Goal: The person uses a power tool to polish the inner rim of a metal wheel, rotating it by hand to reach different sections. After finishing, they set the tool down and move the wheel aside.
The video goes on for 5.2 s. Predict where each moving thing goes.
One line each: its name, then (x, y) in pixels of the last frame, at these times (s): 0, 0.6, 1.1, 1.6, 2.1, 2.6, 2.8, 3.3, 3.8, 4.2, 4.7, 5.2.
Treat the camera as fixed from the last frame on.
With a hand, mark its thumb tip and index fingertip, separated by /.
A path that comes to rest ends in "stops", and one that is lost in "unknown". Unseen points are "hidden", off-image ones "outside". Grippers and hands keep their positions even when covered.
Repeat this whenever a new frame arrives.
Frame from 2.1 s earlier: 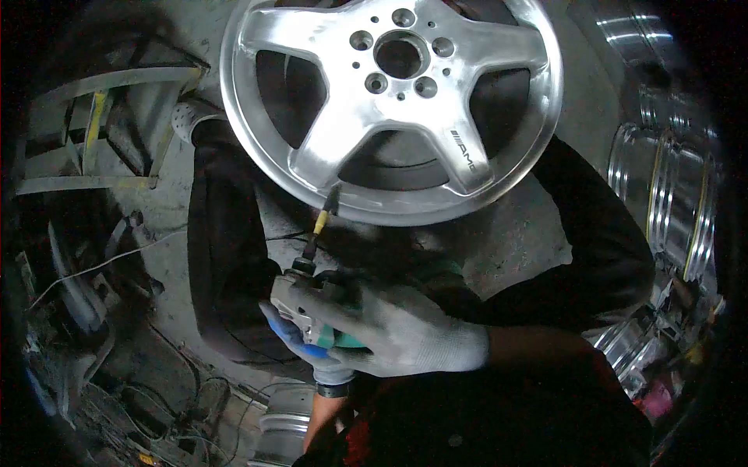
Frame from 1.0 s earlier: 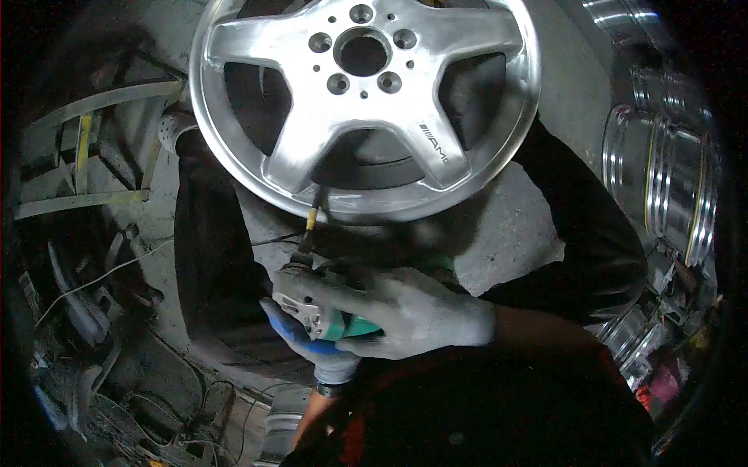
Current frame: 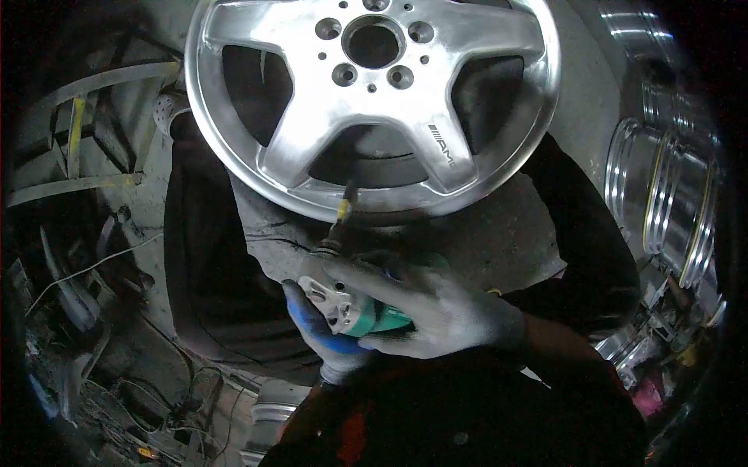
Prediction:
green angle grinder with polishing bit: (353, 304) (400, 301) (324, 305) (355, 314) (382, 313) (353, 316) (401, 315) (400, 315) (416, 316) (398, 316) (381, 319) (351, 319)
left hand: (304, 297)/(287, 269) (327, 281)/(364, 246) (269, 303)/(257, 269) (295, 298)/(306, 262) (327, 293)/(332, 264) (282, 309)/(302, 270) (330, 289)/(369, 262) (323, 293)/(361, 264) (351, 316)/(374, 270) (317, 288)/(369, 259) (325, 301)/(336, 272) (282, 299)/(307, 264)
right hand: (373, 338)/(342, 261) (415, 335)/(389, 258) (351, 336)/(311, 265) (375, 345)/(348, 279) (398, 346)/(374, 290) (379, 344)/(350, 291) (410, 351)/(383, 287) (416, 344)/(405, 289) (434, 345)/(408, 280) (417, 343)/(391, 283) (393, 350)/(368, 300) (370, 349)/(334, 294)

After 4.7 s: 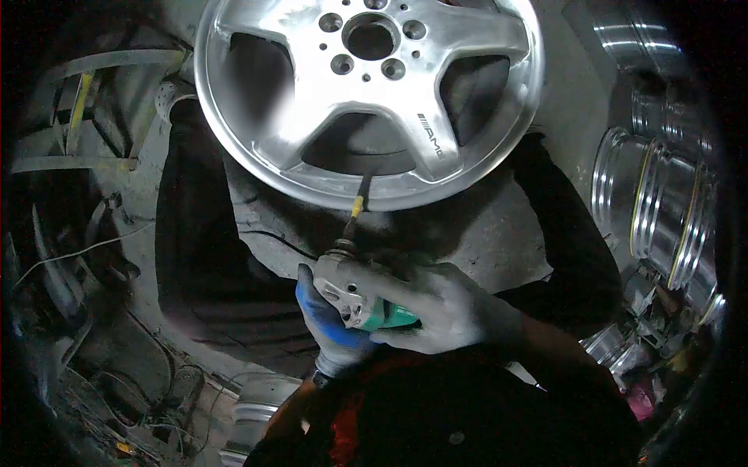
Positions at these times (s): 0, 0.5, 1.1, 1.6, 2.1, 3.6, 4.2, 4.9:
green angle grinder with polishing bit: (367, 299) (337, 295) (323, 303) (343, 300) (331, 300) (388, 302) (341, 293) (395, 287)
left hand: (311, 282)/(323, 257) (268, 275)/(295, 242) (267, 285)/(290, 246) (282, 287)/(300, 252) (269, 288)/(302, 257) (317, 270)/(351, 248) (284, 280)/(280, 245) (415, 296)/(337, 241)
right hand: (379, 327)/(355, 264) (355, 328)/(322, 260) (349, 336)/(313, 276) (365, 336)/(339, 279) (352, 331)/(316, 276) (401, 335)/(381, 270) (361, 329)/(333, 258) (408, 330)/(384, 246)

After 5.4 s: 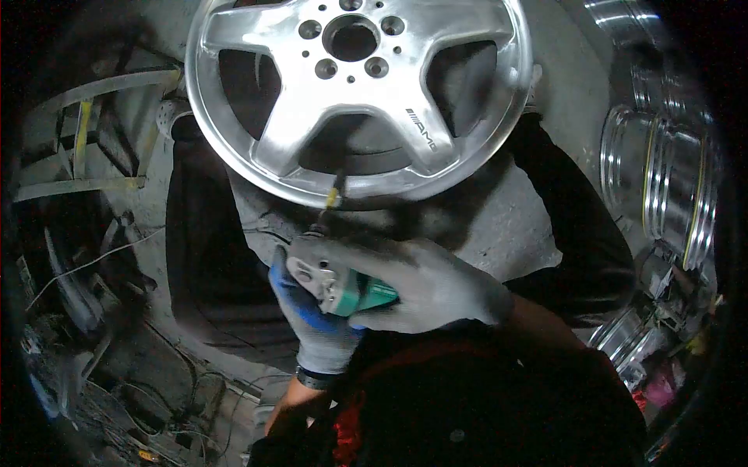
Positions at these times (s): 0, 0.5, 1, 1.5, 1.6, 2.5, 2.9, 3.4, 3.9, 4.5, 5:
green angle grinder with polishing bit: (341, 280) (352, 285) (333, 285) (350, 286) (341, 285) (344, 300) (341, 313) (327, 318) (295, 312) (278, 312) (281, 310)
left hand: (311, 269)/(284, 238) (321, 268)/(306, 245) (275, 270)/(296, 239) (306, 280)/(305, 243) (301, 280)/(293, 249) (278, 291)/(304, 261) (289, 285)/(322, 268) (272, 288)/(301, 269) (246, 288)/(269, 265) (225, 289)/(246, 267) (232, 293)/(245, 268)
right hand: (363, 322)/(325, 243) (379, 325)/(345, 255) (357, 321)/(317, 256) (376, 320)/(338, 252) (369, 321)/(330, 256) (372, 328)/(334, 282) (364, 335)/(324, 295) (343, 340)/(300, 300) (311, 336)/(267, 293) (299, 336)/(255, 288) (301, 333)/(255, 285)

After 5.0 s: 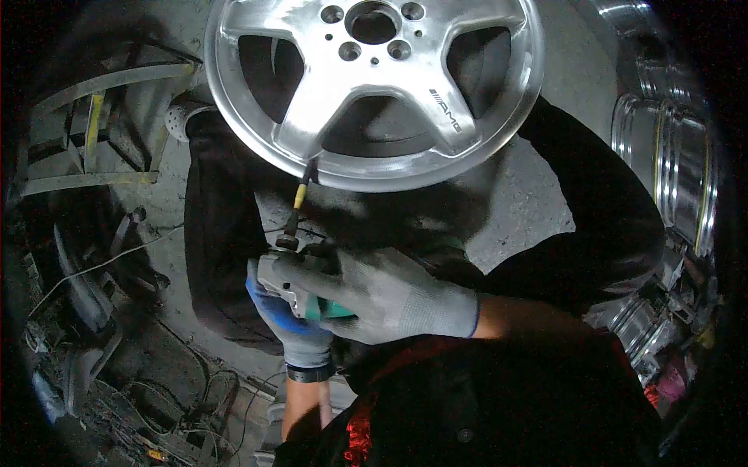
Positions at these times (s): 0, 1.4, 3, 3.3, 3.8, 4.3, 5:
green angle grinder with polishing bit: (307, 291) (348, 305) (288, 289) (305, 291) (299, 292) (323, 292) (320, 289)
left hand: (254, 276)/(268, 250) (254, 291)/(257, 245) (260, 304)/(270, 267) (275, 301)/(279, 269) (263, 304)/(277, 260) (286, 305)/(290, 269) (270, 311)/(284, 270)
right hand: (329, 314)/(284, 259) (378, 332)/(340, 276) (305, 323)/(265, 266) (315, 327)/(281, 267) (311, 326)/(275, 267) (340, 329)/(304, 269) (333, 322)/(297, 261)

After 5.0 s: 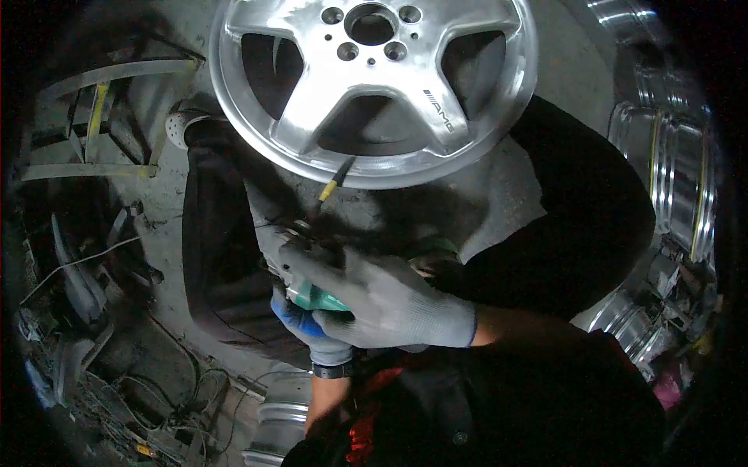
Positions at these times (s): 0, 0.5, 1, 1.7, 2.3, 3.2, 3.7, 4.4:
green angle grinder with polishing bit: (310, 280) (302, 274) (308, 266) (287, 260) (295, 250) (307, 236) (315, 228) (310, 251)
left hand: (261, 302)/(275, 261) (264, 287)/(276, 250) (264, 282)/(281, 243) (241, 283)/(262, 239) (241, 269)/(263, 224) (258, 246)/(273, 217) (269, 242)/(281, 212) (263, 268)/(283, 227)
right hand: (321, 313)/(287, 248) (322, 309)/(288, 237) (325, 299)/(293, 226) (311, 296)/(281, 201) (315, 287)/(287, 186) (340, 265)/(306, 178) (341, 255)/(315, 160) (335, 286)/(303, 204)

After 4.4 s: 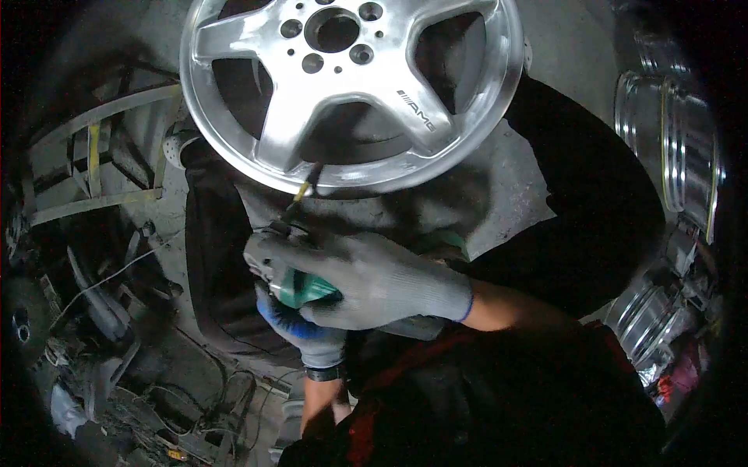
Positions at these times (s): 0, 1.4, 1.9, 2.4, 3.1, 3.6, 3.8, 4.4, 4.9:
green angle grinder with polishing bit: (293, 276) (278, 301) (281, 298) (290, 297) (296, 301) (283, 298) (273, 304) (292, 296) (286, 298)
left hand: (257, 290)/(272, 249) (254, 307)/(261, 272) (259, 297)/(264, 267) (262, 301)/(270, 267) (266, 308)/(270, 279) (262, 302)/(260, 274) unknown
right hand: (315, 310)/(270, 243) (294, 332)/(251, 282) (295, 331)/(254, 281) (302, 330)/(265, 275) (309, 330)/(270, 279) (292, 331)/(252, 279) (289, 329)/(249, 277) (297, 330)/(260, 276) (293, 330)/(254, 279)

